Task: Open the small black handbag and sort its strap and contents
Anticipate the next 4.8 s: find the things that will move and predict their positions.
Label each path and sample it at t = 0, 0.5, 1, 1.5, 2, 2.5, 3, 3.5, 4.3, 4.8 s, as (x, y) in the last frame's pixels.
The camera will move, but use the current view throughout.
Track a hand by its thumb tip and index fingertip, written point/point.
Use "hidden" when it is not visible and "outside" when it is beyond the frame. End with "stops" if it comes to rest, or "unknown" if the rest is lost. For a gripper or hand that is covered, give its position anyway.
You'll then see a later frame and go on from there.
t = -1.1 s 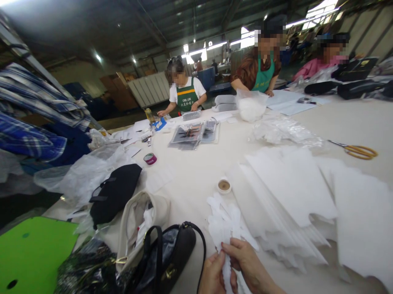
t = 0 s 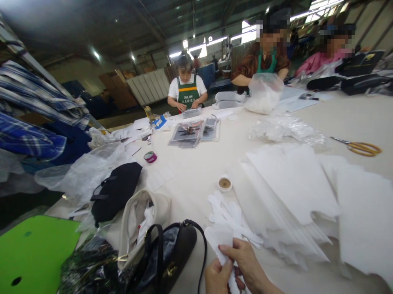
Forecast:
small black handbag with strap: (171, 256) (171, 256) (171, 256) (171, 256) (171, 256) (152, 268) (147, 278) outside outside outside
bunch of white paper strips: (223, 249) (212, 249) (216, 251) (224, 255) (225, 240) hidden hidden hidden hidden hidden
left hand: (230, 256)/(236, 268) (219, 249)/(222, 258) (222, 252)/(227, 262) (229, 254)/(230, 266) (230, 243)/(236, 255) (141, 272)/(136, 258) (145, 269)/(147, 260) (151, 267)/(146, 270) (108, 271)/(121, 253) (107, 264)/(118, 260)
right hand: (220, 246)/(224, 253) (230, 220)/(232, 215) (233, 221)/(235, 223) (219, 248)/(229, 257) (222, 236)/(228, 248) (213, 252)/(213, 254) (191, 288)/(189, 281) (181, 266)/(185, 270) (113, 242)/(125, 232) (148, 274)/(142, 260)

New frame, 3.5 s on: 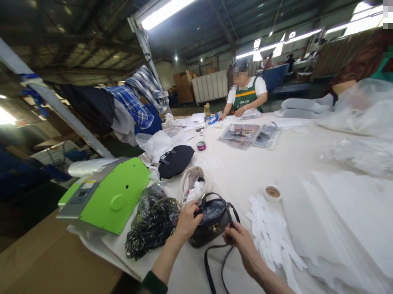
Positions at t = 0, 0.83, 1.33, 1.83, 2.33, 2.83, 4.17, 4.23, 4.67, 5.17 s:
small black handbag with strap: (209, 223) (205, 218) (214, 216) (209, 217) (206, 216) (210, 219) (209, 215) (209, 215) (213, 217) (217, 217)
left hand: (202, 216)/(199, 215) (184, 199)/(188, 196) (182, 197)/(184, 199) (179, 192)/(181, 199) (190, 205)/(193, 199) (197, 201)/(202, 200) (182, 194)/(184, 197) (182, 194)/(184, 197) (185, 192)/(185, 199) (204, 210)/(206, 212)
right hand: (226, 227)/(226, 232) (204, 180)/(205, 180) (199, 219)/(195, 209) unknown

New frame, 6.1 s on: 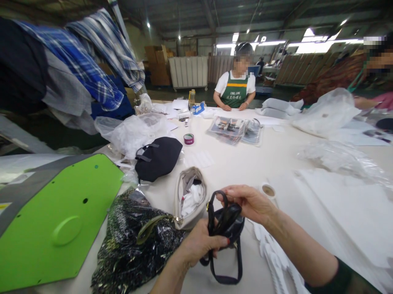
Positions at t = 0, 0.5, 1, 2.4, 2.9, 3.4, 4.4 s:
small black handbag with strap: (226, 226) (224, 231) (225, 235) hidden hidden (230, 235) (232, 234)
white wrapping strip: hidden hidden hidden hidden hidden (280, 236) (215, 232)
left hand: (230, 241)/(226, 236) (227, 230)/(223, 227) (229, 236)/(228, 232) unknown

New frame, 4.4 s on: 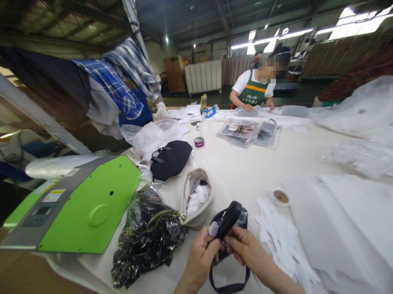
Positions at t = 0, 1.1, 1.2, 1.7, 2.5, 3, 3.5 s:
white wrapping strip: (213, 229) (218, 235) (219, 236) (222, 236) (224, 243) (222, 234) (218, 240)
left hand: (220, 238)/(219, 237) (220, 242)/(215, 228) (220, 243)/(216, 227) (222, 248)/(222, 230) (218, 242)/(219, 233) (221, 242)/(224, 239) (222, 232)/(220, 216)
right hand: (222, 237)/(223, 242) (224, 239)/(226, 249) (223, 237)/(225, 248) (225, 235)/(222, 241) (219, 233)/(218, 237) (219, 218)/(221, 224) (197, 269)/(187, 272)

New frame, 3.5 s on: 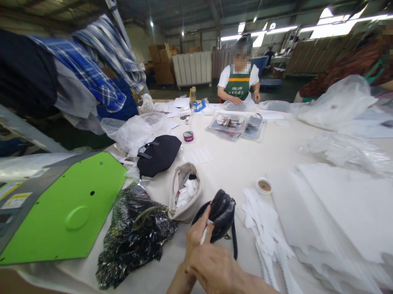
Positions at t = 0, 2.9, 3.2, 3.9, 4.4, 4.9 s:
small black handbag with strap: (216, 220) (214, 224) (213, 224) (213, 223) (216, 224) (212, 227)
white wrapping strip: (205, 232) (218, 234) (211, 224) hidden hidden hidden
right hand: (184, 263)/(174, 267) (227, 228)/(222, 228) (224, 222)/(222, 226) (225, 227)/(219, 230) (225, 235)/(204, 219) (217, 222)/(201, 216)

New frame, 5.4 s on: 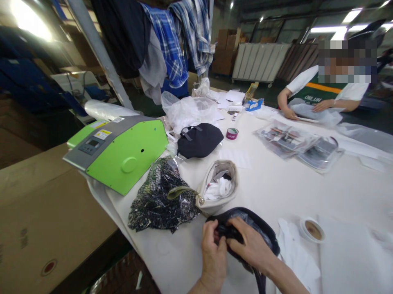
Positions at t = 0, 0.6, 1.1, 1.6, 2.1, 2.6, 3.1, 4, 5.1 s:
small black handbag with strap: (243, 238) (246, 241) (252, 238) (252, 241) (254, 239) (255, 238) (247, 235) (248, 234) (254, 236)
left hand: (221, 240)/(219, 223) (220, 241)/(223, 225) (230, 222)/(230, 220) (221, 217)/(225, 219) (231, 227)/(237, 231) (231, 225)/(236, 229) (226, 228)/(233, 222) (243, 237)/(241, 243) (254, 247)/(252, 252)
right hand: (233, 241)/(227, 231) (235, 238)/(237, 244) (235, 229)/(235, 235) (235, 226)/(235, 231) (264, 270)/(257, 263) outside/(275, 277) (249, 238)/(247, 244) (267, 273)/(257, 256) (282, 280)/(278, 260)

